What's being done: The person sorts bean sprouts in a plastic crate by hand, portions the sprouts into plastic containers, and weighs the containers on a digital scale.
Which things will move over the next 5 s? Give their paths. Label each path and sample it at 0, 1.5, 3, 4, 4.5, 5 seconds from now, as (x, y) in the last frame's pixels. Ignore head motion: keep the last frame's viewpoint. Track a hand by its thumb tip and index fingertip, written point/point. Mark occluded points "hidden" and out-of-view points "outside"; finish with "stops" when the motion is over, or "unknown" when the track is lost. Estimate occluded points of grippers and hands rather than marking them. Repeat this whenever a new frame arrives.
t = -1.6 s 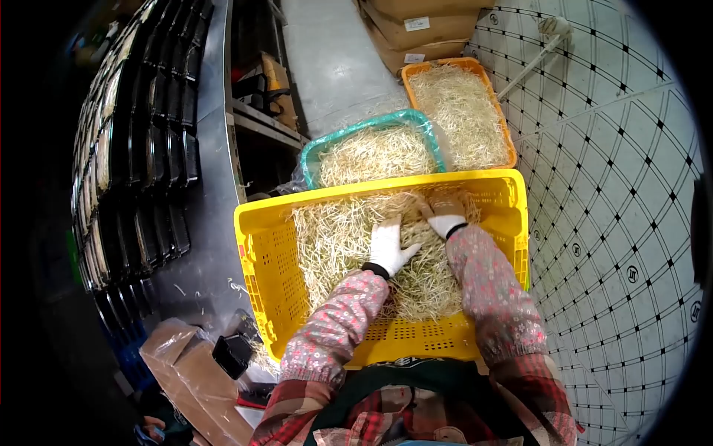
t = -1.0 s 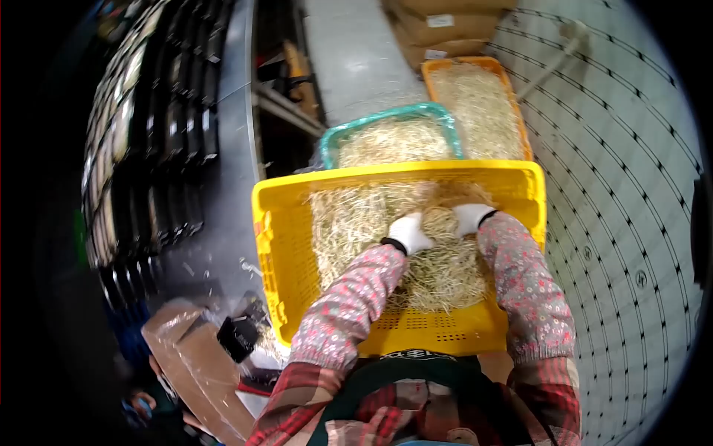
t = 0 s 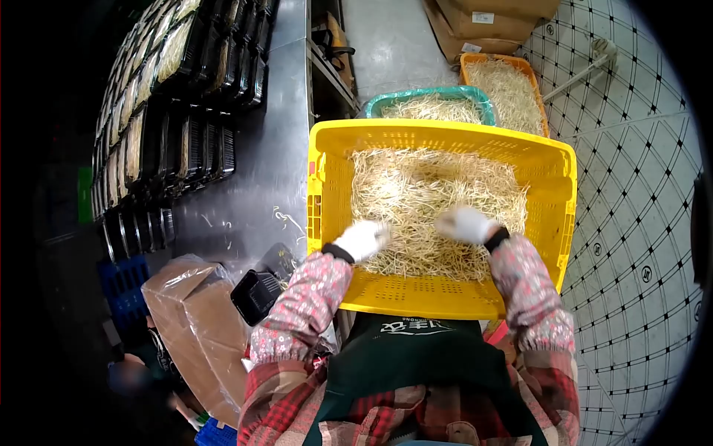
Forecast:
bunch of bean sprouts: hidden hidden (423, 202) (422, 198) (402, 214) (392, 208)
left hand: (388, 245)/(391, 224) (395, 179)/(387, 174) (395, 235)/(391, 216) (396, 228)/(394, 205) (348, 237)/(344, 218) (225, 319)/(213, 320)
right hand: (437, 228)/(439, 226) (415, 171)/(414, 164) (452, 187)/(448, 177) (449, 174)/(448, 171) (389, 224)/(397, 183) (407, 221)/(400, 175)

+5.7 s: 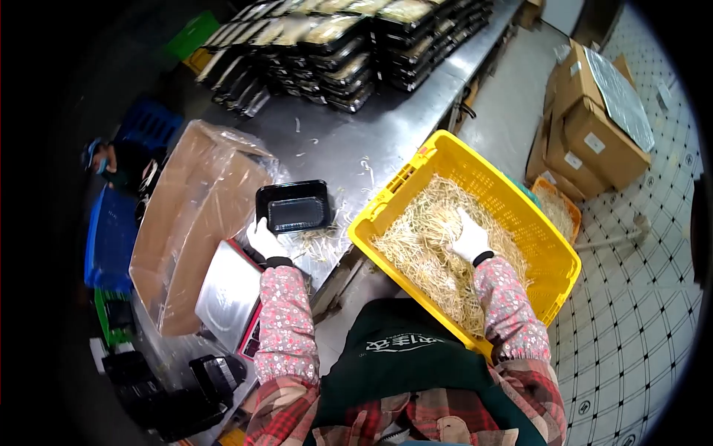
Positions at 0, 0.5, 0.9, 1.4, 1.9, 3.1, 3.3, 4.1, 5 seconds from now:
black plastic container: (294, 206) (231, 245) (216, 283) stops
black plastic container: (214, 379) (214, 379) (214, 379) (214, 379) (214, 379) (212, 232) (260, 193) (261, 220) (261, 220)
bunch of bean sprouts: (448, 226) (245, 233) (219, 274) (222, 276) (218, 282) stops
left hand: (260, 219)/(257, 216) (238, 253)/(219, 237) (212, 291)/(198, 277) (214, 285)/(202, 274) (166, 331)/(157, 323) (216, 274)/(216, 269) (211, 270)/(192, 254) (215, 284)/(205, 272) (228, 279)/(206, 268)
right hand: (447, 246)/(461, 209) (243, 248)/(239, 233) (216, 298)/(203, 285) (231, 262)/(228, 256) (264, 218)/(268, 216) (207, 219)/(183, 204) (276, 179)/(265, 174) (222, 268)/(223, 261) (227, 255)/(231, 253)

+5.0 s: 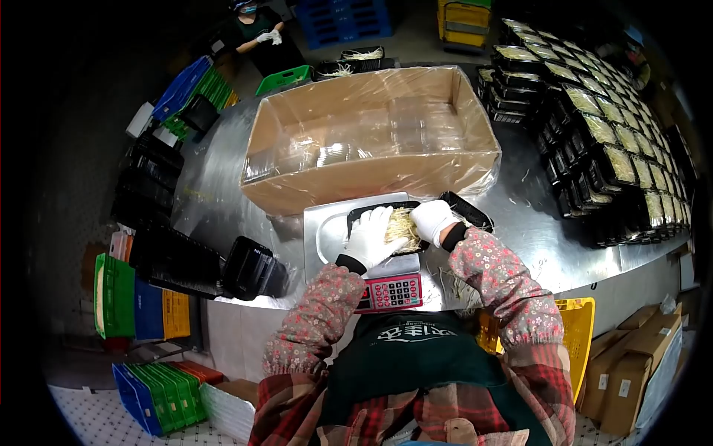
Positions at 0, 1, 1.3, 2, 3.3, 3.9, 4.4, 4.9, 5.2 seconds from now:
clear plastic lid: hidden hidden hidden hidden (438, 128) (396, 149) (384, 231) stops
left hand: (403, 242)/(390, 209) (395, 225)/(391, 215) (368, 217)/(363, 198) (287, 295)/(284, 287) (303, 285)/(303, 276) (274, 180)/(319, 175) (351, 241)/(346, 213) (355, 213)/(356, 213) (352, 240)/(349, 237)
right hand: (419, 221)/(421, 221) (381, 237)/(396, 200) (412, 133)/(418, 119) (415, 145)/(393, 106) (459, 149)/(457, 143) (426, 141)/(416, 134) (426, 211)/(423, 190) (413, 205)/(414, 207) (419, 239)/(429, 236)

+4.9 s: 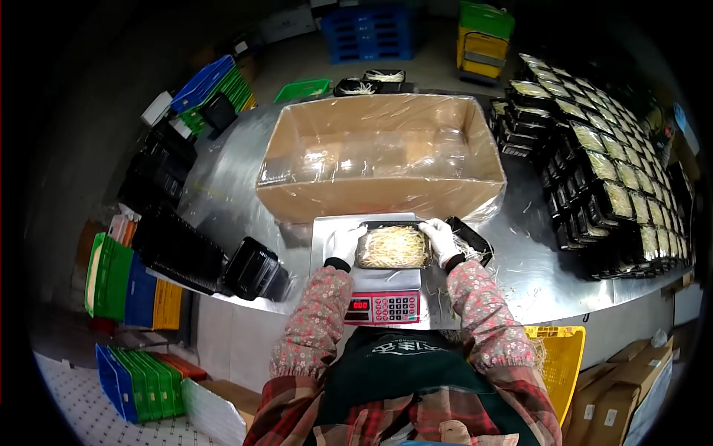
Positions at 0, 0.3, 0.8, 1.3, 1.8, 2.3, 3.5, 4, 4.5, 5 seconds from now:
black plastic container: (392, 246) (393, 247) (429, 250) (573, 274) (578, 266) stops
black plastic container: (251, 269) (251, 269) (251, 269) (251, 269) (251, 269) (243, 262) (527, 271) stops
clear plastic lid: (392, 244) (394, 245) (432, 248) (575, 273) (580, 264) stops
bunch of bean sprouts: (392, 246) (394, 247) (432, 250) (575, 274) (580, 264) stops
left hand: (365, 228)/(365, 227) (359, 253)/(356, 249) (392, 257)/(387, 248) (429, 242)/(430, 231) (248, 269)/(226, 265) (251, 271)/(241, 278) (529, 311)/(546, 302) (482, 374)/(513, 367) (486, 372)/(500, 378) (488, 381)/(500, 379)
right hand: (419, 225)/(420, 228) (424, 258)/(432, 256) (462, 273)/(464, 275) (579, 283)/(580, 285) (583, 287)/(587, 291) (509, 248)/(513, 239) outside (482, 408)/(511, 399) (483, 394)/(497, 383) (525, 389)/(540, 384)

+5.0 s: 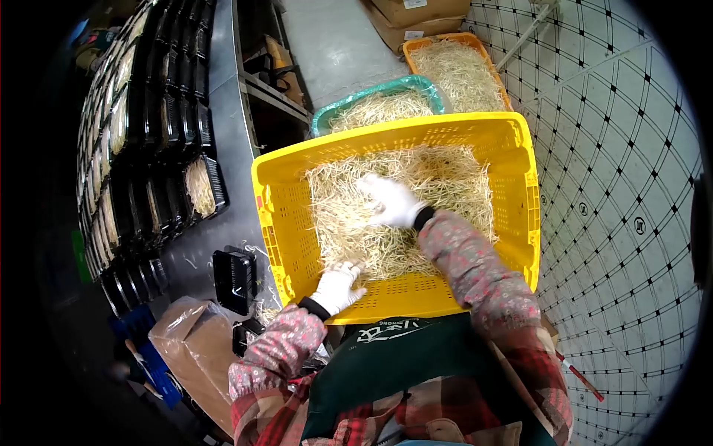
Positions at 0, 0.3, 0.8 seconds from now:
left hand: (365, 291)/(364, 263) (425, 243)/(417, 242) (419, 234)/(418, 243)
right hand: (372, 213)/(363, 182) (426, 181)/(441, 169) (426, 187)/(440, 179)

